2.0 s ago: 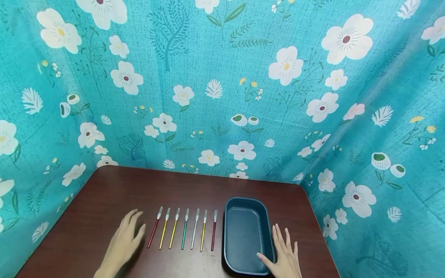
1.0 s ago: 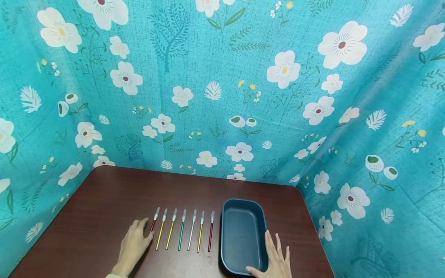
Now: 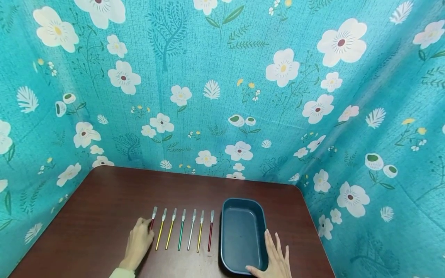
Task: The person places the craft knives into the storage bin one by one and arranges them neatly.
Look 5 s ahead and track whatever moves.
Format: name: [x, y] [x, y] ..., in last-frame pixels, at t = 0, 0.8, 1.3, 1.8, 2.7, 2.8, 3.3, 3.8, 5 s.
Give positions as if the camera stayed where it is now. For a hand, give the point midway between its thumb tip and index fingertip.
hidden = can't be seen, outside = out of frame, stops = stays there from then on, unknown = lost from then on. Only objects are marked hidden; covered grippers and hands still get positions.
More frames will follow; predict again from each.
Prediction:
red craft knife: [150, 228] [154, 221] [169, 220] [187, 221] [222, 231] [222, 231] [225, 230] [240, 235] [253, 246]
left hand: [154, 227] [157, 223] [171, 221] [190, 223] [225, 231] [227, 231] [230, 229] [244, 234] [257, 246]

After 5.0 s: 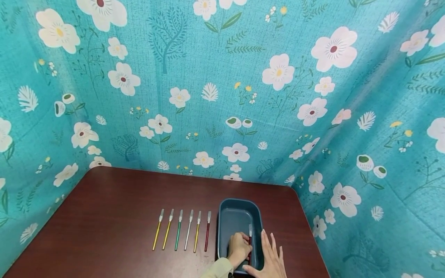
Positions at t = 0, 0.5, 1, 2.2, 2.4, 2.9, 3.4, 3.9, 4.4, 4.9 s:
left hand: [254, 245] [255, 246] [251, 240] [212, 221] [203, 222] [184, 222] [170, 221] [158, 224] [161, 225] [163, 226]

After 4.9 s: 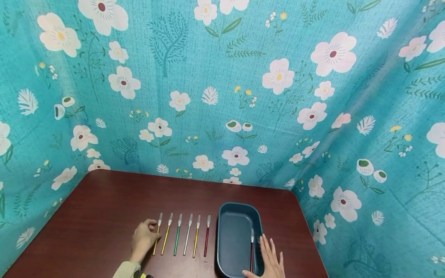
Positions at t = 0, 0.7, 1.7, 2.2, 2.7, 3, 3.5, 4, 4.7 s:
gold craft knife: [157, 234] [156, 234] [163, 226] [175, 225] [195, 231] [202, 231] [216, 234] [228, 237] [237, 241]
left hand: [162, 230] [161, 228] [167, 219] [180, 219] [199, 225] [206, 226] [221, 228] [233, 230] [240, 232]

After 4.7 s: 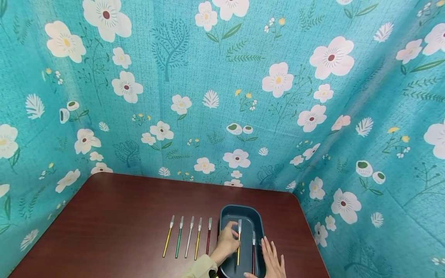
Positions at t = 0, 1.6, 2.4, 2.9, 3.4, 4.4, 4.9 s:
gold craft knife: [238, 242] hidden [253, 254] stops

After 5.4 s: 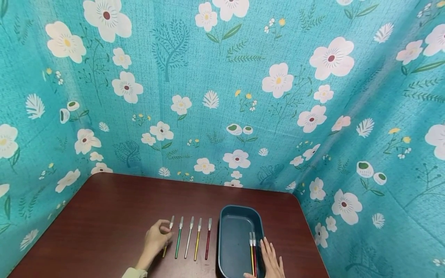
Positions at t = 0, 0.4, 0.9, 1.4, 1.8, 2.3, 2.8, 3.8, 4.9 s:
gold craft knife: [168, 236] [168, 236] [168, 236] [168, 236] [169, 236] [169, 235] [173, 233] [210, 231] [242, 246]
left hand: [174, 230] [172, 230] [172, 233] [172, 235] [173, 234] [175, 232] [178, 230] [214, 230] [245, 244]

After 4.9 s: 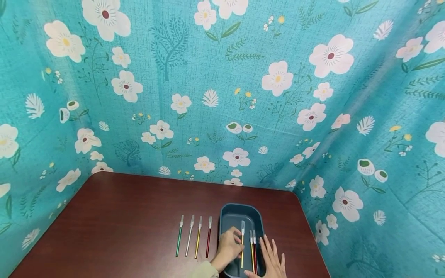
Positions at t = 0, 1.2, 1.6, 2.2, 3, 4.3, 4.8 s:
gold craft knife: [242, 244] [250, 252] stops
left hand: [246, 242] [254, 252] [252, 250] [248, 238] [226, 233] [184, 235] [182, 236]

